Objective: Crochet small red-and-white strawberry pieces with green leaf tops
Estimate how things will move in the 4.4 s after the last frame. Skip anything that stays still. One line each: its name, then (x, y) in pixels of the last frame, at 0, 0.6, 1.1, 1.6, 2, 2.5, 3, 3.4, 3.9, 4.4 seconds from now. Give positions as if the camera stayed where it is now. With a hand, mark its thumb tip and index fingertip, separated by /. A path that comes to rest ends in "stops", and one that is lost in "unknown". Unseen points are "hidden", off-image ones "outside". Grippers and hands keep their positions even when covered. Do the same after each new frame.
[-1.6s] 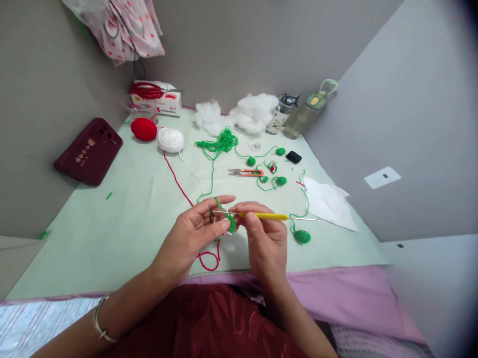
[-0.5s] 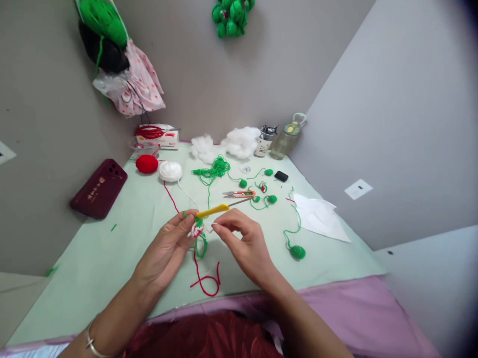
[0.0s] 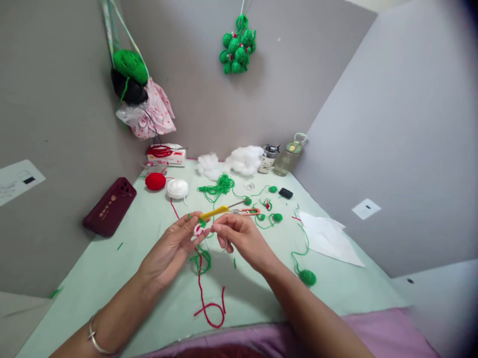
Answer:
yellow-handled crochet hook: (214, 212) (229, 204) (207, 211) (174, 205) (169, 196) (176, 202) (181, 211) (180, 217) (219, 255) (227, 257)
small red, white and green crochet piece: (199, 228) (215, 221) (196, 219) (175, 210) (170, 206) (181, 216) (185, 226) (183, 232) (196, 249) (202, 256)
orange thread snips: (246, 212) (246, 212) (246, 212) (240, 211) (232, 207) (211, 217) (205, 226) (203, 231) (224, 220) (224, 220)
left hand: (202, 215)/(200, 216) (218, 214)/(216, 210) (201, 210)/(196, 208) (185, 202)/(180, 202) (183, 200)/(176, 199) (190, 215)/(190, 206) (196, 226)/(195, 210) (197, 228)/(190, 219) (201, 233)/(202, 239) (206, 247)/(203, 225)
right hand: (211, 224)/(212, 234) (211, 231)/(214, 233) (220, 215)/(216, 227) (249, 214)/(240, 212) (240, 206)/(233, 207) (213, 217)/(212, 215) (210, 232)/(207, 218) (210, 237)/(207, 227) (209, 258)/(211, 224) (206, 254)/(207, 252)

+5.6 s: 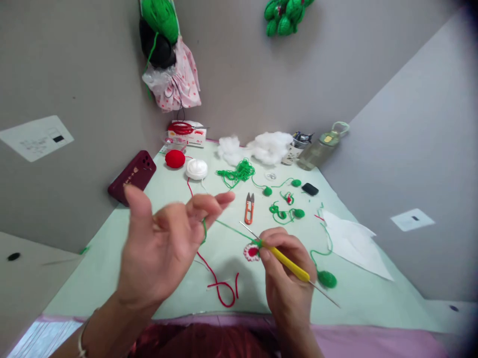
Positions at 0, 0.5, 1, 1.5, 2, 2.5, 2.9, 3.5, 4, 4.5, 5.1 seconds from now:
yellow-handled crochet hook: (288, 263) (278, 266) (268, 257) (279, 249) (288, 243) (299, 270) (261, 295) (257, 295) (289, 255) (293, 242) (301, 278)
small red, white and green crochet piece: (253, 251) (248, 248) (241, 242) (242, 248) (243, 246) (239, 247) (236, 249) (241, 249) (248, 251) (244, 252) (241, 248)
left hand: (144, 178)/(174, 249) (254, 243)/(249, 220) (243, 233)/(245, 224) (244, 236)/(242, 221) (244, 236)/(243, 222) (239, 237)/(238, 221) (244, 238)/(244, 223) (248, 239)/(247, 222) (249, 243)/(249, 227) (244, 240)/(247, 228) (245, 239)/(248, 227)
right hand: (262, 244)/(267, 246) (253, 247)/(255, 246) (246, 246)/(249, 240) (259, 247)/(257, 241) (268, 239)/(259, 239) (267, 257)/(255, 253) (248, 261)/(238, 248) (245, 260)/(235, 247) (261, 245)/(253, 245) (277, 240)/(264, 244) (268, 258)/(256, 250)

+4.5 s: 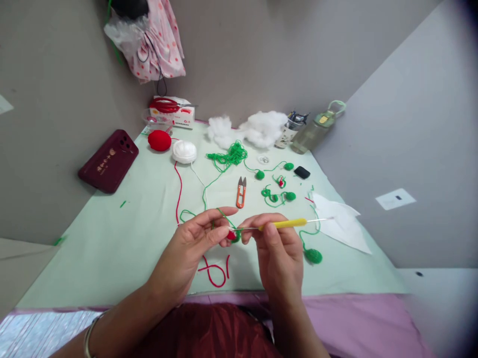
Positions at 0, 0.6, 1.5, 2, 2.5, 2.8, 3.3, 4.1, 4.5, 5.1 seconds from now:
yellow-handled crochet hook: (285, 224) (291, 259) (289, 237) (294, 231) (279, 285) (302, 255) (297, 246) (298, 253) (294, 272) (268, 284)
left hand: (232, 224)/(236, 212) (234, 222)/(238, 210) (242, 230)/(241, 207) (240, 227)/(241, 210) (237, 229)/(233, 207) (236, 224)/(236, 206) (237, 223)/(240, 212) (235, 228)/(234, 208) (235, 228)/(234, 206) (240, 233)/(231, 201)
right hand: (268, 222)/(254, 226) (257, 240)/(245, 233) (260, 229)/(250, 231) (272, 227)/(259, 227) (245, 253)/(232, 241) (265, 238)/(250, 235) (262, 233)/(251, 229) (267, 244)/(254, 237) (261, 251)/(247, 244) (247, 248)/(233, 237)

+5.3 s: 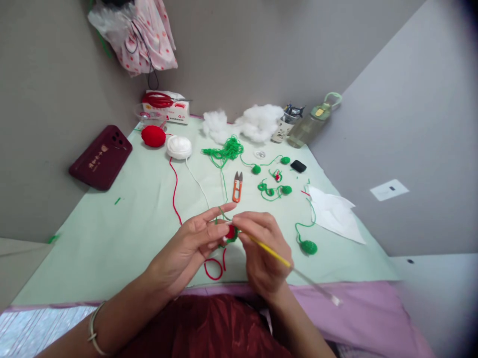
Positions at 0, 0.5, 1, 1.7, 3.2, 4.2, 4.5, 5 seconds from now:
yellow-handled crochet hook: (269, 251) (279, 265) (282, 261) (286, 254) (281, 231) (288, 226) (269, 288) (283, 230)
left hand: (234, 222)/(237, 203) (230, 220)/(228, 204) (231, 220)/(225, 198) (229, 217)/(227, 203) (235, 220)/(237, 201) (231, 223)/(233, 205) (229, 224)/(230, 202) (234, 221)/(235, 199)
right hand: (240, 231)/(227, 224) (246, 237)/(235, 228) (248, 240)/(238, 232) (255, 239)/(243, 232) (254, 223)/(242, 222) (264, 223)/(250, 222) (240, 249)/(228, 238) (258, 223)/(246, 224)

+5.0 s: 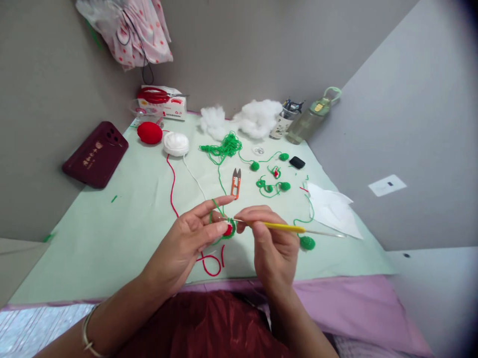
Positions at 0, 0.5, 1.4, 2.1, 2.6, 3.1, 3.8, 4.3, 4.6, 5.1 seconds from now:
yellow-handled crochet hook: (282, 227) (284, 223) (290, 258) (280, 229) (280, 218) (285, 221) (285, 258) (292, 233) (274, 244) (274, 218)
small red, white and green crochet piece: (229, 229) (225, 224) (226, 226) (230, 227) (227, 225) (226, 226) (228, 224) (221, 222) (229, 223) (231, 227)
right hand: (256, 220)/(243, 220) (256, 217)/(244, 217) (252, 240)/(238, 231) (253, 220)/(240, 219) (256, 215)/(244, 216) (264, 219)/(249, 217) (251, 240)/(236, 232) (261, 223)/(247, 220) (239, 228)/(229, 218) (250, 213)/(240, 211)

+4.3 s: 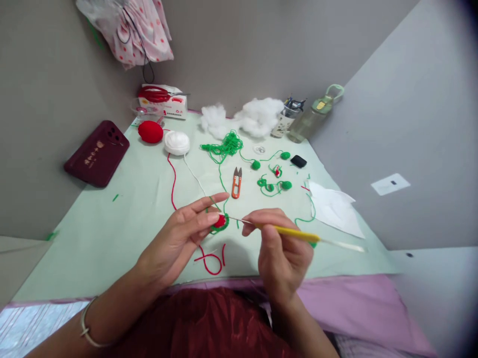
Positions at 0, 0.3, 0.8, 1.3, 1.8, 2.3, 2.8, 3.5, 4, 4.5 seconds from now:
yellow-handled crochet hook: (292, 233) (274, 243) (274, 217) (289, 221) (289, 221) (293, 232) (290, 255) (273, 241) (278, 217) (291, 233)
small red, white and green crochet piece: (221, 222) (230, 223) (231, 227) (225, 225) (225, 227) (226, 228) (226, 229) (233, 232) (226, 225) (229, 224)
left hand: (226, 212)/(229, 194) (233, 219)/(231, 193) (235, 223)/(235, 201) (230, 216)/(229, 214) (229, 216)/(228, 215) (231, 219)/(229, 218) (232, 220)/(228, 220) (238, 224)/(237, 199) (228, 214)/(231, 199) (230, 219)/(229, 198)
right hand: (261, 222)/(247, 219) (239, 228)/(229, 218) (250, 212)/(240, 211) (266, 216)/(253, 219) (264, 216)/(253, 217) (262, 223)/(250, 222) (255, 237)/(242, 231) (244, 227)/(233, 222) (257, 214)/(245, 215) (261, 226)/(246, 222)

